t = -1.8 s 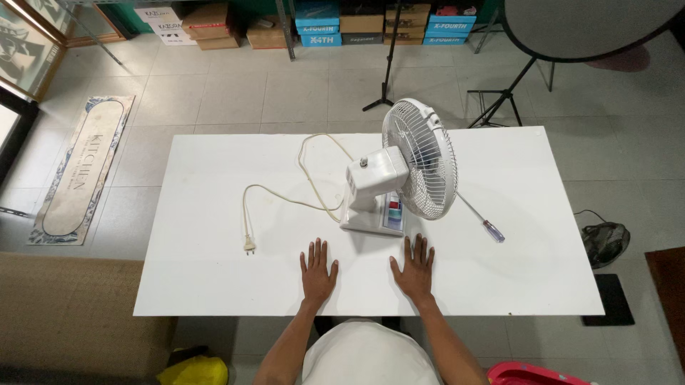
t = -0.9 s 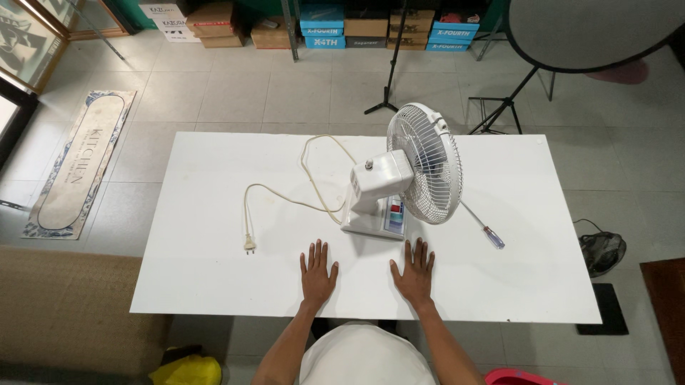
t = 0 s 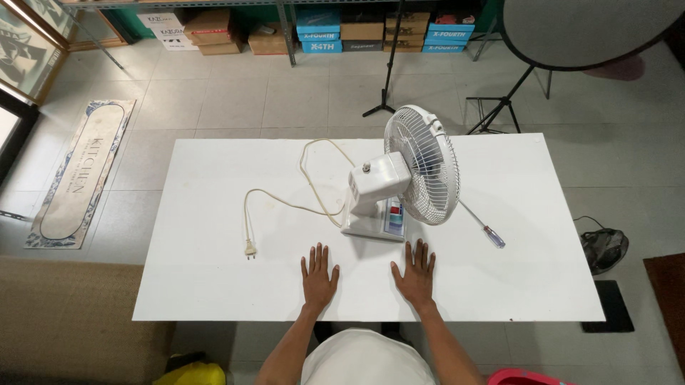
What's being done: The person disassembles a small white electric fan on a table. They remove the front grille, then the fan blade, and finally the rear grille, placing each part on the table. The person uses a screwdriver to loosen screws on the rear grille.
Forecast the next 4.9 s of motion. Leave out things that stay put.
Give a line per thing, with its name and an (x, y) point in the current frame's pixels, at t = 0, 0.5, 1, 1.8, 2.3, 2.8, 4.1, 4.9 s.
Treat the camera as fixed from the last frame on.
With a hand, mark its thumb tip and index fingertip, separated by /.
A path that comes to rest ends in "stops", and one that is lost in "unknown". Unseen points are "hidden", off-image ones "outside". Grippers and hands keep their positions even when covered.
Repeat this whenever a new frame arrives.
small white electric fan: (402, 178) (402, 178) (402, 178) (391, 184) (392, 172) (377, 174) (359, 187) (356, 193)
left hand: (337, 267)/(324, 246) (337, 267)/(325, 248) (337, 263)/(323, 245) (368, 221)/(350, 201) (369, 199)/(370, 193) (375, 210)/(377, 205) (373, 217)/(373, 211) (325, 233)/(324, 225)
right hand: (393, 265)/(410, 243) (395, 265)/(411, 244) (405, 259)/(418, 238) (413, 198)/(406, 187) (412, 180)/(402, 168) (416, 171)/(402, 160) (386, 206)/(387, 183) (389, 200)/(382, 189)

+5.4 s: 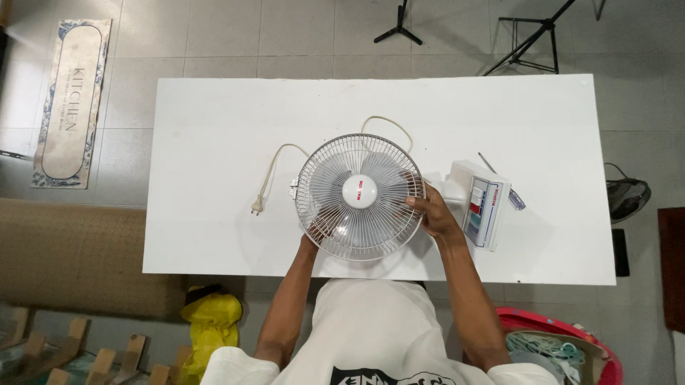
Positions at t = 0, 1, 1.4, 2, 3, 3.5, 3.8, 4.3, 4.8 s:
small white electric fan: (369, 197) (381, 204) (386, 200) (380, 192) (377, 176) (396, 166) (403, 158) (412, 152) (419, 147)
right hand: (408, 200)/(401, 178) (426, 219)/(418, 182) (441, 210)/(424, 176) (454, 174)/(423, 165) (505, 177)/(492, 163) (475, 192)/(483, 180) (464, 193)/(468, 178) (458, 196)/(468, 179) (455, 199)/(469, 183)

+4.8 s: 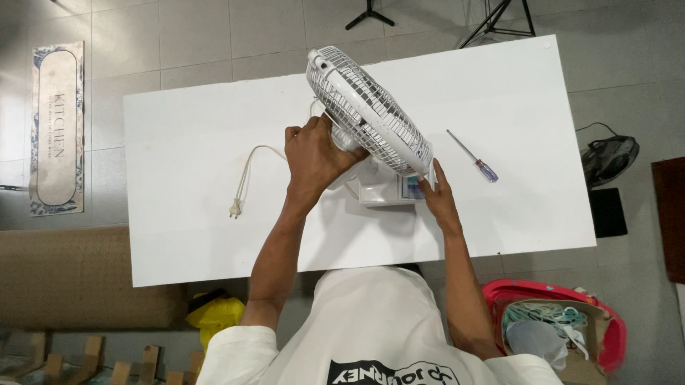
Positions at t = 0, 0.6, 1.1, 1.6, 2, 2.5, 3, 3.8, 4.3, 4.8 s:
small white electric fan: (369, 130) (383, 141) (379, 151) (365, 163) (358, 166) (349, 167) (343, 162) (365, 158) (376, 154) (379, 153)
left hand: (372, 153)/(336, 128) (388, 164)/(351, 126) (384, 177)/(345, 153) (373, 188)/(339, 164) (370, 190)/(336, 165) (362, 193)/(322, 168) (355, 189)/(312, 164) (375, 182)/(334, 150) (389, 177)/(346, 146) (391, 176)/(351, 143)
right hand: (419, 178)/(433, 159) (405, 197)/(444, 152) (403, 196)/(434, 151) (397, 199)/(419, 148) (391, 200)/(411, 148) (392, 205)/(408, 153) (382, 201)/(400, 155) (395, 198)/(405, 165) (409, 191)/(417, 163) (413, 196)/(418, 165)

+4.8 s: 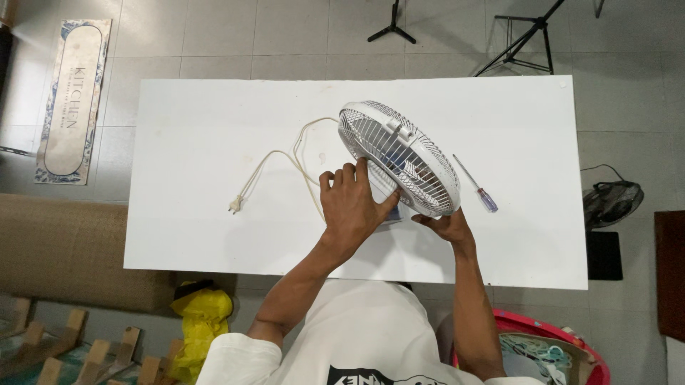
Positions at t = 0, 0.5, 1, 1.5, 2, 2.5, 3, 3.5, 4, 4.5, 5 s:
small white electric fan: (387, 171) (392, 172) (386, 175) (386, 175) (386, 175) (385, 182) (378, 180) stops
screwdriver with clear purple handle: (476, 185) (473, 182) (476, 185) (479, 186) (486, 203) (467, 202) (457, 202) (459, 205) (456, 204) (460, 205) (463, 204)
left hand: (397, 196)/(361, 159) (400, 197)/(364, 157) (359, 174)/(349, 146) (334, 138)/(339, 109) (382, 135)/(392, 102) (387, 134)/(399, 123) (387, 135)/(396, 124) (386, 136)/(392, 128) stops
right hand: (416, 217)/(424, 187) (470, 189)/(474, 180) (483, 201)/(489, 197) (484, 204)/(489, 202) (505, 225)/(504, 206) (484, 224)/(487, 207) (487, 222)/(468, 204) (473, 227)/(468, 205) (469, 221)/(455, 202) (468, 224)/(483, 210) (479, 236)/(478, 210)

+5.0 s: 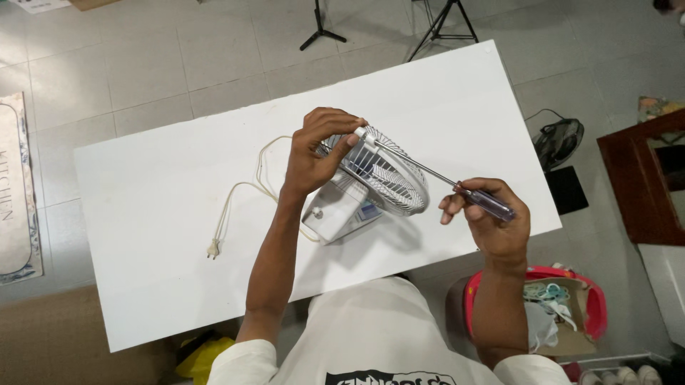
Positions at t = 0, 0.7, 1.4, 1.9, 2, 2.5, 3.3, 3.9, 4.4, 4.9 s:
left hand: (359, 140)/(360, 129) (359, 138)/(360, 129) (364, 144)/(365, 134) (364, 144)/(364, 135) (364, 144)/(364, 133) (366, 148)/(371, 133) (371, 146)/(375, 138) stops
right hand: (473, 209)/(464, 185) (464, 199)/(469, 180) (464, 205)/(459, 186) (458, 214)/(459, 196) (459, 223)/(456, 196) (487, 213)/(489, 201) (477, 235)/(497, 201) (476, 204)/(494, 197) (501, 207)/(500, 187) (479, 202)/(502, 184)

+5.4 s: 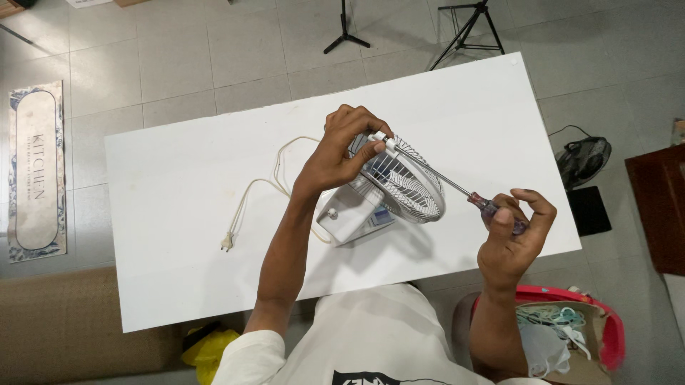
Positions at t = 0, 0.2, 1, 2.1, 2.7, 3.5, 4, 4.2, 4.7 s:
small white electric fan: (381, 187) (381, 188) (381, 191) (374, 200) (374, 203) stops
screwdriver with clear purple handle: (466, 194) (468, 194) (466, 196) (461, 208) (454, 212) (451, 219) (451, 216) stops
left hand: (388, 149)/(389, 140) (390, 150)/(389, 141) (389, 153)/(391, 137) (383, 162)/(386, 154) (383, 165)/(386, 154) (380, 169)/(382, 160) stops
right hand: (503, 211)/(517, 197) (495, 213)/(521, 196) (500, 216)/(527, 193) (484, 230)/(517, 202) (497, 238)/(510, 208) (497, 251)/(489, 219) (475, 241)/(517, 212) (498, 243)/(515, 201) (479, 229)/(532, 200)

